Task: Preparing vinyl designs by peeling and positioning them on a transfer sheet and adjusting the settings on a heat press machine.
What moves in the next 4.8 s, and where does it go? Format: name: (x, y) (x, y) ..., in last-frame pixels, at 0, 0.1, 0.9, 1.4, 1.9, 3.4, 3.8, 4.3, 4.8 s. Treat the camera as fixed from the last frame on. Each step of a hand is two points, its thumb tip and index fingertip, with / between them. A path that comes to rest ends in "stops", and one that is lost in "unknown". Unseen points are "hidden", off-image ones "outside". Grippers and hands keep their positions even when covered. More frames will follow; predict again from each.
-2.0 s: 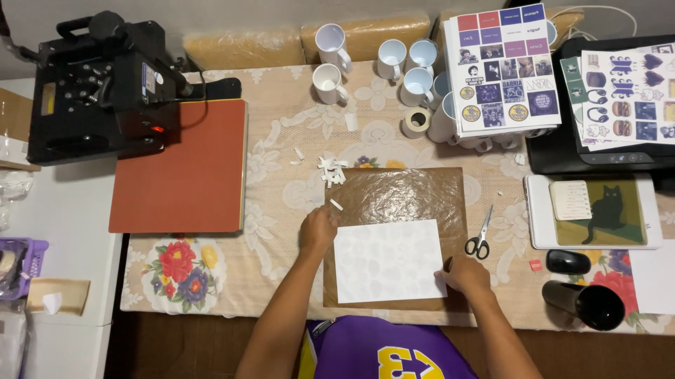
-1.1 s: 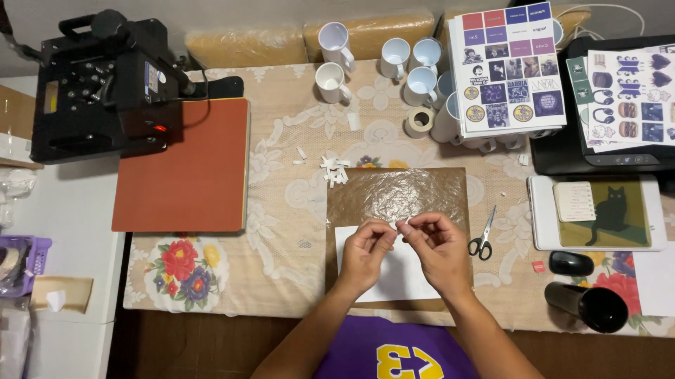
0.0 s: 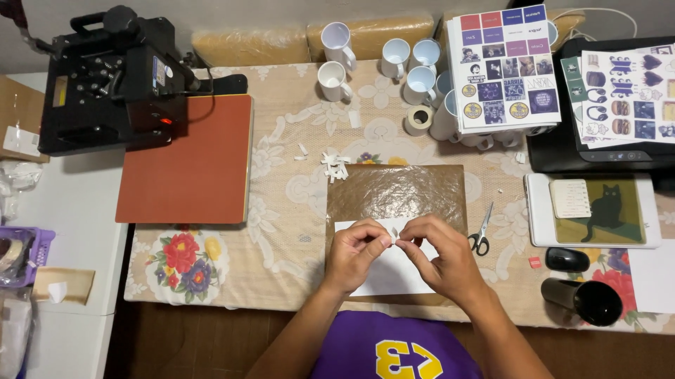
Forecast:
small white tape strip: (393, 238) (392, 238) (434, 229) (434, 240) (407, 243) hidden hidden hidden hidden
left hand: (388, 237)/(391, 242) (387, 235)/(391, 239) (341, 155)/(344, 155) (312, 166)/(318, 162) (396, 238)/(409, 248) (353, 232)/(363, 218) (355, 226)/(364, 214) (355, 224)/(366, 215) (358, 228)/(367, 208)
right hand: (399, 242)/(401, 240) (396, 242)/(398, 240) (444, 226)/(442, 226) (447, 241)/(442, 242) (415, 243)/(416, 236) (376, 250)/(378, 215) (375, 250)/(378, 218) (376, 251)/(378, 216) (375, 249)/(373, 226)

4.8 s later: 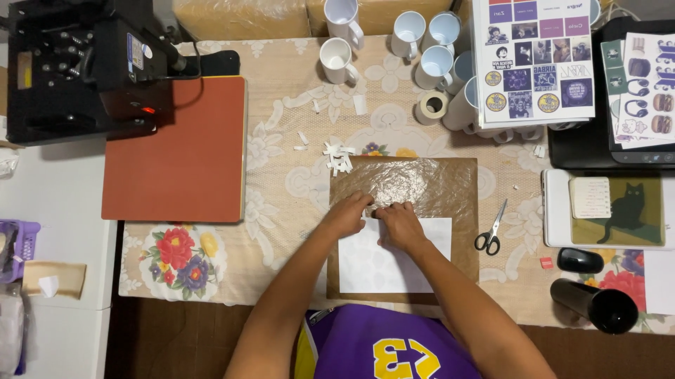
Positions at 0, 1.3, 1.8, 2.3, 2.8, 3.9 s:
white transfer paper sheet: (394, 255) (403, 246) (406, 259) (407, 268) (409, 284) (384, 254)
left hand: (362, 223)/(372, 201) (388, 249)/(384, 253) (389, 257)/(380, 258) (369, 260)/(361, 261) (351, 257)/(344, 258) (346, 199)/(346, 194)
right hand: (380, 243)/(378, 219) (424, 245)/(423, 254) (417, 257)/(424, 265) (452, 265)/(454, 257) (489, 252)/(491, 234) (425, 220)/(426, 210)

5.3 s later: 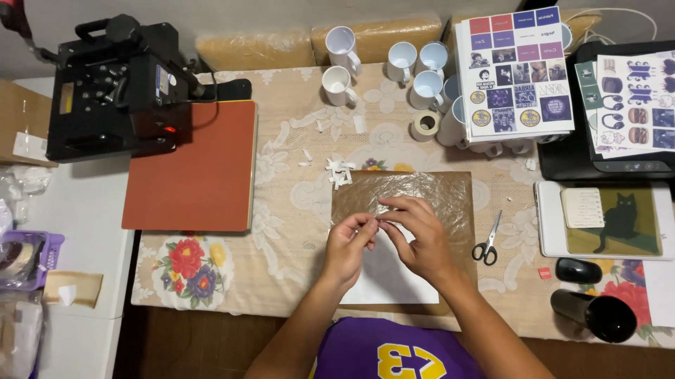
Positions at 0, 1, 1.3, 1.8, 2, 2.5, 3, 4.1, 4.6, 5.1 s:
small white tape strip: (377, 219) (402, 250) (402, 244) (433, 235) (431, 250) (411, 236) (388, 265) (383, 227) stops
left hand: (373, 220)/(376, 219) (397, 253)/(404, 252) (396, 248)/(402, 247) (324, 165)/(325, 162) (310, 142)/(311, 137) (376, 209)/(380, 211) (384, 262)/(381, 258) (384, 235)/(382, 228) stops
right hand: (382, 223)/(379, 218) (403, 253)/(403, 246) (407, 241)/(403, 239) (444, 233)/(440, 231) (443, 250)/(438, 244) (416, 242)/(413, 233) (402, 271)/(394, 262) (402, 261)/(407, 227) (399, 256)/(405, 225) (398, 254)/(402, 224)

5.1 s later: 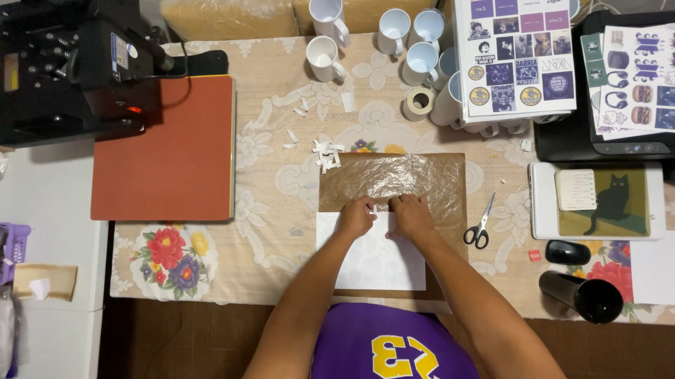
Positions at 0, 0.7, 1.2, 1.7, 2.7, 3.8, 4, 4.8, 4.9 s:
white transfer paper sheet: (371, 251) (371, 250) (372, 251) (371, 252) (393, 246) (414, 304) (419, 300) (418, 281) (427, 279)
left hand: (375, 218)/(372, 211) (375, 219)/(373, 211) (375, 218)/(373, 210) (374, 218)/(373, 209) (389, 249)/(383, 238) (400, 340)/(419, 318) (405, 339)/(418, 319) (407, 360)/(411, 352) (399, 362)/(409, 341)
right hand: (389, 237)/(393, 207) (405, 231)/(432, 213) (405, 225)/(418, 213) (389, 228)/(390, 217) (417, 243)/(412, 246) (469, 357)/(446, 326) (464, 358)/(444, 331) (511, 350)/(498, 343) (507, 343)/(494, 340)

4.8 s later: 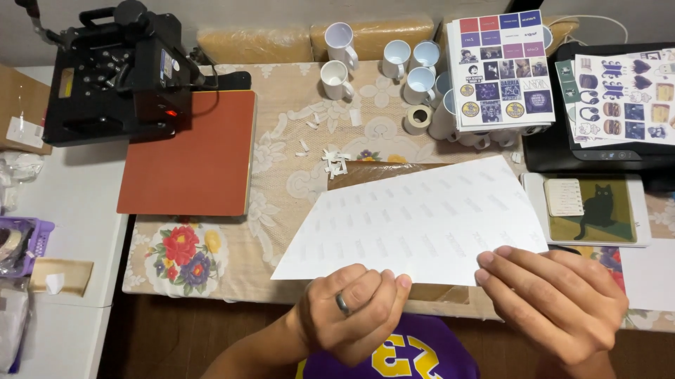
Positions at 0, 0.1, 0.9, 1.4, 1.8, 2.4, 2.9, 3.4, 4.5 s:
white transfer paper sheet: (411, 225) (419, 223) (416, 234) (430, 235) (449, 240) (444, 228) (442, 221) (430, 222) (433, 213)
left hand: (402, 280)/(405, 280) (395, 280)/(403, 272) (398, 257)/(399, 256) (406, 245)/(403, 248) (432, 249)/(428, 242) (393, 224)/(392, 224) (367, 208)/(366, 207) (361, 204)/(365, 202) (357, 222)/(378, 205)
right hand: (488, 275)/(478, 274) (485, 270)/(475, 273) (511, 255)/(511, 257) (517, 239)/(523, 242) (496, 234)/(508, 228) (516, 222)/(534, 212) (507, 225)/(529, 203) (482, 207)/(509, 168) (505, 159)/(527, 139)

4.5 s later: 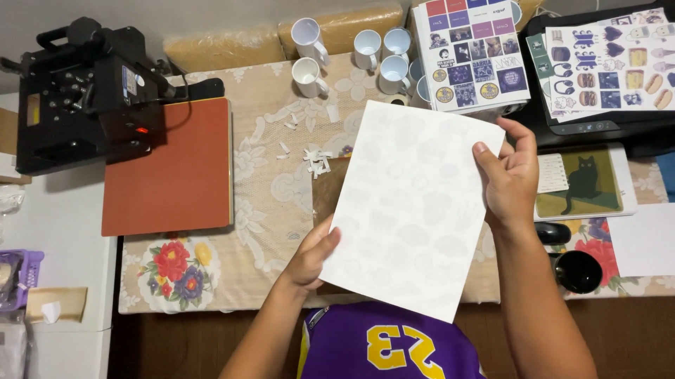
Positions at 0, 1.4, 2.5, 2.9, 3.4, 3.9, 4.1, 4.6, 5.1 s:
white transfer paper sheet: (411, 208) (384, 187) (398, 195) (402, 225) (383, 217) (345, 178) (338, 175) (358, 186) (354, 188)
left hand: (336, 226)/(357, 205) (337, 225)/(331, 200) (357, 260)/(349, 255) (338, 256)/(338, 242) (321, 225)/(327, 224) (286, 210)/(291, 207) (281, 208)/(287, 206) (302, 211)/(307, 212) (322, 230)/(320, 228)
right hand: (478, 147)/(499, 125) (472, 159)/(486, 157) (470, 178)/(467, 161) (459, 177)/(456, 166) (448, 215)/(442, 192) (458, 238)/(442, 220) (467, 250)/(443, 225) (477, 222)/(467, 208) (421, 219)/(425, 203)

